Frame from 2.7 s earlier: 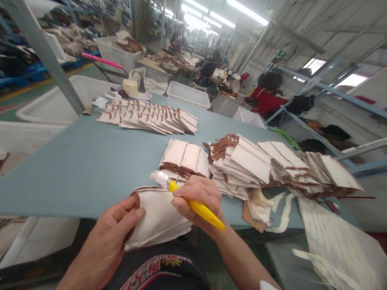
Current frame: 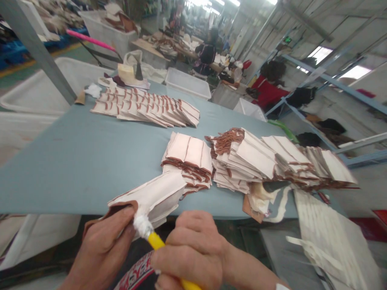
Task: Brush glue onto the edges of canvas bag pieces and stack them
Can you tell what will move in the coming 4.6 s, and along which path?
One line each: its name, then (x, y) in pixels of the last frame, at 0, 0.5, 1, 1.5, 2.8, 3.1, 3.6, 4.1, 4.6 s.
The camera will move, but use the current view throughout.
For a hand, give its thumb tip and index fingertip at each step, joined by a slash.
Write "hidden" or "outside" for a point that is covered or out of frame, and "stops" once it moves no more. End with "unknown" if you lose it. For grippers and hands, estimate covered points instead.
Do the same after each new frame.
yellow-handled glue brush: (166, 255) (191, 193) (195, 194) (200, 196) (181, 181) (171, 183) (177, 173) (182, 165) (181, 267)
cream canvas bag piece with brown lining: (142, 205) (142, 206) (158, 214) (169, 219) (168, 226) (160, 228) (154, 217) (158, 207) (146, 219)
left hand: (135, 223)/(142, 222) (138, 221)/(143, 220) (152, 203)/(150, 189) (160, 204)/(162, 188) (156, 224)/(159, 205) (150, 228)/(152, 205) (143, 202)/(154, 191) (159, 234)/(162, 230) (159, 231)/(165, 228)
right hand: (145, 279)/(152, 264) (196, 170)/(184, 190) (213, 173)/(195, 190) (200, 200)/(189, 198) (177, 186)/(169, 188) (165, 183)/(159, 184) (170, 172)/(164, 169) (179, 165)/(172, 159) (162, 289)/(168, 279)

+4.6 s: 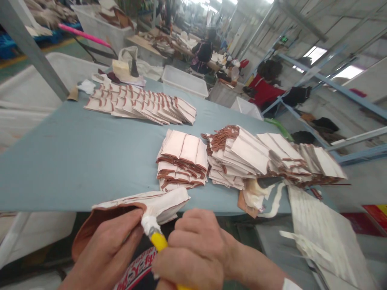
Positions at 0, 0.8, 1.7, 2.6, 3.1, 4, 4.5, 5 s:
yellow-handled glue brush: (167, 255) (199, 190) (211, 180) (194, 150) (192, 194) (179, 243) (198, 214) (206, 209)
cream canvas bag piece with brown lining: (136, 213) (158, 215) (172, 213) (171, 183) (149, 204) (140, 204) (159, 205) (172, 218)
left hand: (149, 224)/(156, 221) (147, 209)/(152, 208) (162, 217)/(163, 194) (150, 196)/(154, 188) (146, 213)/(150, 217) (145, 218)/(149, 215) (147, 218)/(155, 204) (162, 213)/(171, 202)
right hand: (146, 276)/(154, 267) (211, 181)/(199, 195) (200, 184)/(190, 186) (191, 146)/(185, 150) (183, 195)/(173, 192) (152, 248)/(150, 246) (207, 203)/(192, 215) unknown

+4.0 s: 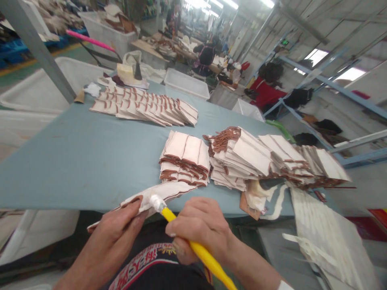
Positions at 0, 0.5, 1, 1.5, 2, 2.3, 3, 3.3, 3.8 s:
yellow-handled glue brush: (184, 235) (202, 209) (209, 204) (216, 200) (209, 197) (205, 183) (194, 188) (215, 180) (179, 218)
cream canvas bag piece with brown lining: (145, 202) (164, 203) (176, 215) (181, 213) (184, 213) (183, 207) (168, 202) (164, 200) (136, 192)
left hand: (149, 215)/(154, 213) (153, 215)/(160, 202) (167, 209)/(175, 200) (172, 213)/(174, 193) (176, 206)/(175, 188) (175, 209)/(170, 185) (164, 209)/(163, 187) (151, 207)/(153, 201) (147, 209)/(146, 203)
right hand: (160, 239)/(158, 238) (211, 198)/(196, 210) unknown

